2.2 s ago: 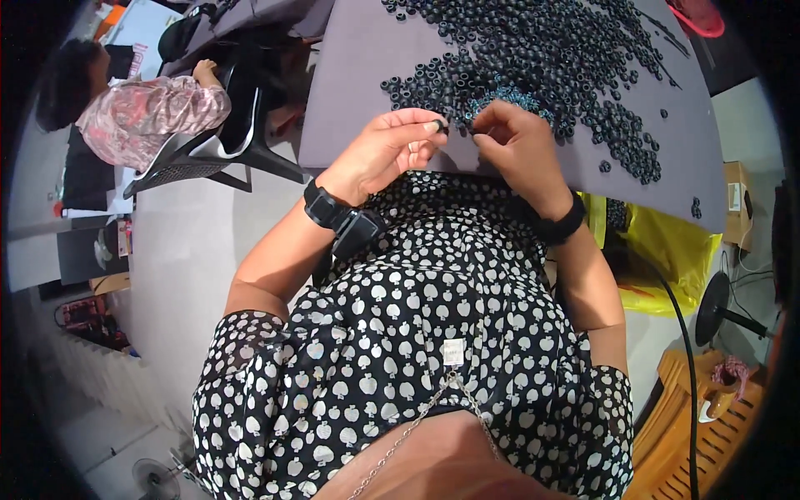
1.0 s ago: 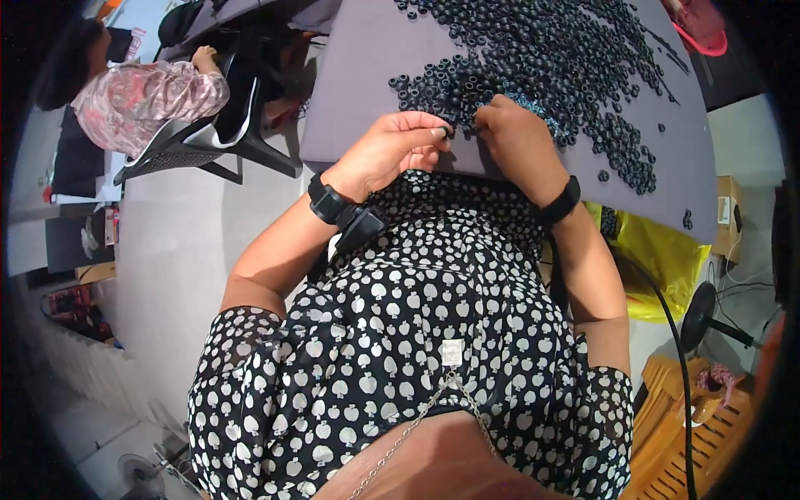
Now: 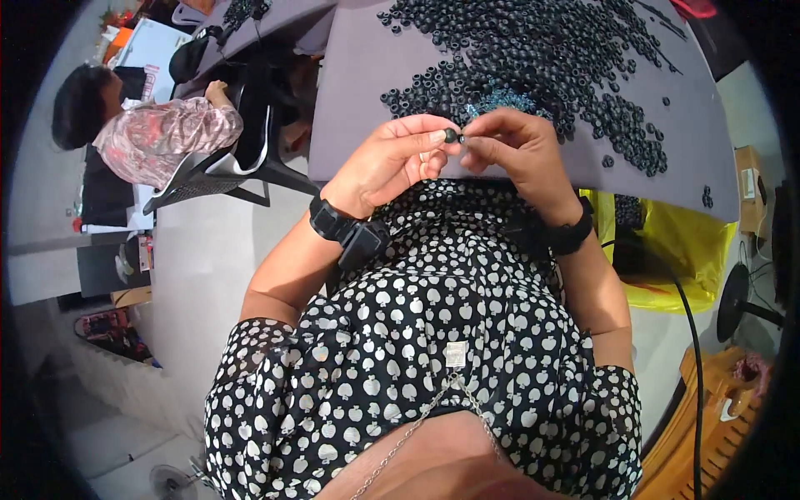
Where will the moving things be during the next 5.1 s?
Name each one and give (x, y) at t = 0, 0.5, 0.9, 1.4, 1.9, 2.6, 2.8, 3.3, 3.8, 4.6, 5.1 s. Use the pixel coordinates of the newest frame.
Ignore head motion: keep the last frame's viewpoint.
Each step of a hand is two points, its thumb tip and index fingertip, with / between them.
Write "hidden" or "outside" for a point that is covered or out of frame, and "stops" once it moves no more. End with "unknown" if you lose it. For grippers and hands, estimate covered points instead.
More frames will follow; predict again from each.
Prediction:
round black plastic cap: (450, 135) (453, 142) (454, 144) (457, 195) (445, 156) (451, 141) (453, 138) (456, 143) (456, 145) (456, 179) (475, 184)
left hand: (433, 131)/(453, 125) (452, 148)/(460, 132) (453, 156)/(460, 141) (454, 203)/(462, 199) (436, 153)/(448, 155) (439, 138)/(452, 140) (440, 136)/(454, 140) (442, 138)/(456, 141) (441, 142)/(456, 143) (451, 174)/(461, 183) (471, 180)/(481, 193)
right hand: (474, 139)/(469, 134) (471, 143)/(466, 136) (473, 145)/(470, 141) (466, 199)/(458, 187) (497, 140)/(493, 129) (474, 147)/(464, 140) (474, 145)/(464, 136) (470, 145)/(467, 141) (472, 150)/(465, 143) (464, 189)/(448, 174) (475, 189)/(467, 182)

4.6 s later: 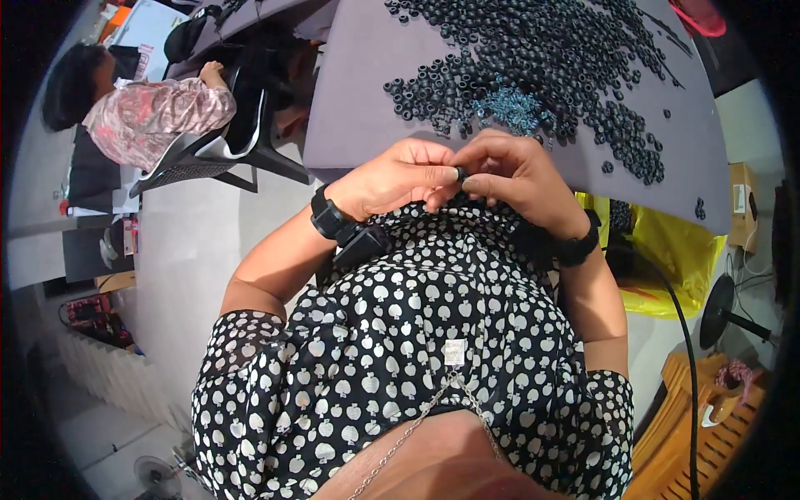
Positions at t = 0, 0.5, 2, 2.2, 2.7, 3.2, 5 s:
round black plastic cap: (460, 174) (478, 180) hidden hidden hidden hidden hidden
round black plastic cap: hidden hidden (442, 148) (458, 150) (448, 150) (452, 145) (466, 179)
left hand: (455, 168)/(464, 178) (475, 175)/(484, 190) (440, 153)/(435, 144) (459, 157)/(459, 146) (445, 150)/(457, 143) (440, 142)/(458, 137) (457, 176)/(463, 177)
right hand: (468, 185)/(452, 168) (479, 185)/(471, 178) (520, 139)/(522, 123) (516, 130)/(515, 113) (522, 144)/(521, 131) (513, 142)/(515, 132) (471, 184)/(464, 173)

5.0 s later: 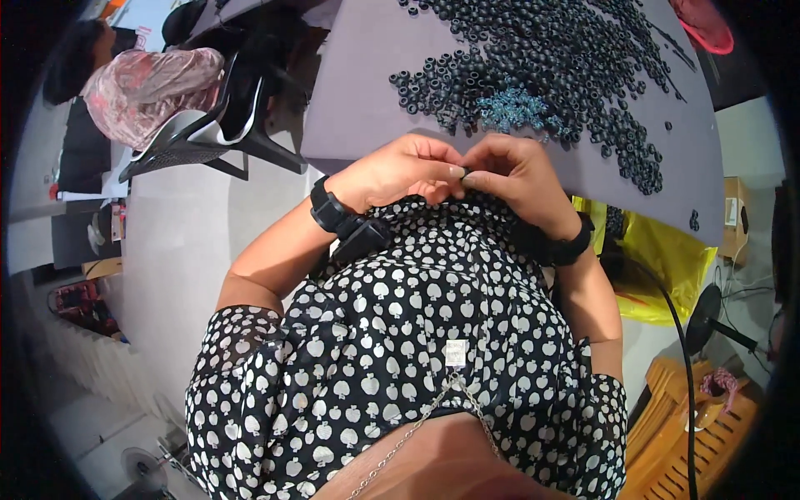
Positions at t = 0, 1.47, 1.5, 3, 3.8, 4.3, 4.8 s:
round black plastic cap: (466, 172) (472, 139) (472, 138) (468, 164) hidden hidden hidden
left hand: (456, 169)/(463, 170) (459, 132)/(474, 137) (458, 131)/(474, 137) (457, 155)/(466, 164) (419, 54)/(417, 44) (423, 61)/(418, 56) (422, 59)/(435, 60)
right hand: (471, 178)/(464, 166) (501, 137)/(491, 128) (501, 136)/(492, 128) (478, 176)/(467, 162) (626, 149)/(631, 133) (546, 123)/(544, 104) (473, 117)/(473, 119)

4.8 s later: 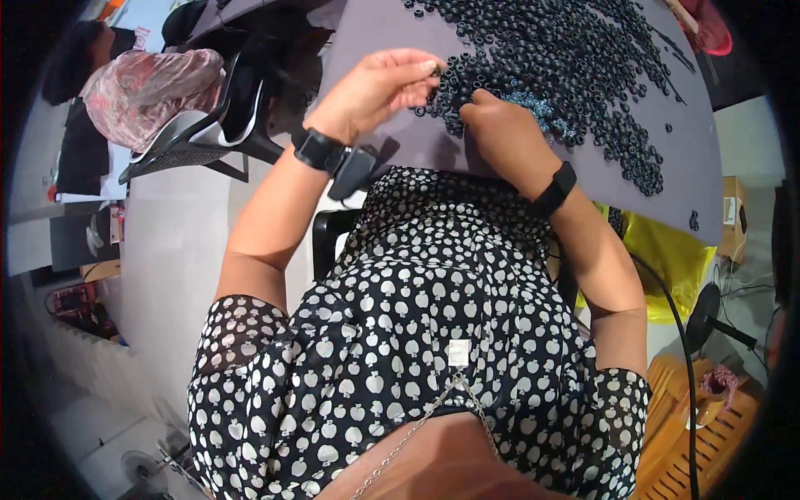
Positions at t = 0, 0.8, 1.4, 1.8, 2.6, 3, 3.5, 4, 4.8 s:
round black plastic cap: (438, 70) (472, 138) (470, 135) (479, 152) (477, 189) (475, 196) (467, 151) (469, 148) (467, 142)
left hand: (430, 65)/(442, 65) (464, 137)/(478, 122) (468, 140)/(477, 120) (475, 158)/(487, 126) (470, 185)/(492, 152) (466, 192)/(473, 194) (457, 146)/(469, 147) (458, 144)/(468, 144) (455, 141)/(465, 137)
right hand: (480, 121)/(480, 123) (495, 137)/(491, 128) (491, 148)/(487, 144) (495, 149)/(492, 143) (484, 196)/(477, 186) (483, 195)/(485, 184) (522, 147)/(515, 134) (518, 149)/(516, 137) (534, 137)/(533, 129)

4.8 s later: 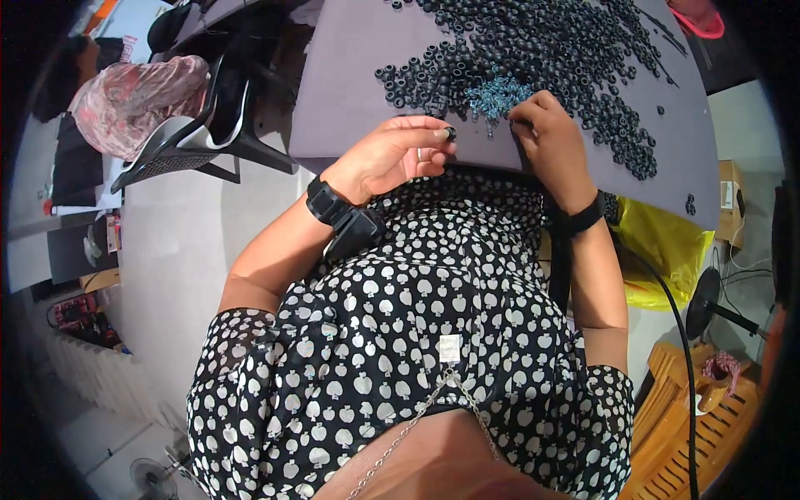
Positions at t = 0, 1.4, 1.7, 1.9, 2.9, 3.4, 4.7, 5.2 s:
round black plastic cap: (450, 132) (439, 122) (451, 119) (464, 121) (461, 123) (468, 132) (467, 176) (471, 181)
left hand: (438, 132)/(448, 128) (426, 117)/(431, 121) (438, 115)/(446, 118) (450, 115)/(461, 117) (449, 119)/(462, 121) (453, 125)/(468, 127) (464, 169)/(463, 178) (466, 176)/(467, 187)
right hand: (520, 125)/(519, 116) (467, 113)/(463, 109) (487, 119)/(482, 115) (496, 125)/(485, 112) (488, 133)/(484, 120) (483, 140)/(482, 129) (473, 186)/(465, 167) (476, 193)/(469, 175)

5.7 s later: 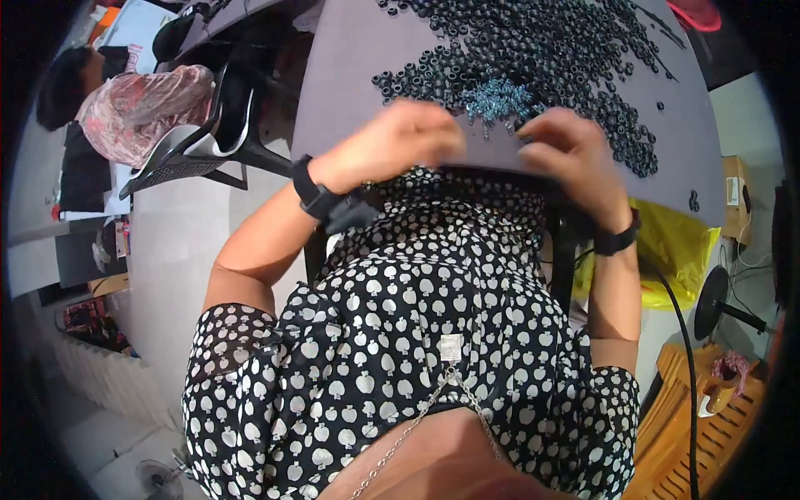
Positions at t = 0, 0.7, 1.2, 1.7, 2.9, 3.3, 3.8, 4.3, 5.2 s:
round black plastic cap: hidden hidden (432, 110) (446, 122) (468, 185) (460, 196) (421, 133) (414, 119) (453, 108)
left hand: (455, 145)/(452, 150) (423, 87)/(420, 76) (419, 103)/(439, 100) (438, 123)/(452, 113) (459, 178)/(467, 163) (455, 197)/(458, 198) (412, 130)/(424, 132) (405, 117)/(411, 122) (441, 106)/(450, 107)
right hand: (533, 158)/(531, 146) (537, 123)/(534, 109) (495, 134)/(490, 123) (495, 134)/(492, 128) (470, 190)/(468, 178) (461, 206)/(461, 193) (489, 131)/(486, 118) (452, 123)/(453, 115) (493, 130)/(486, 121)

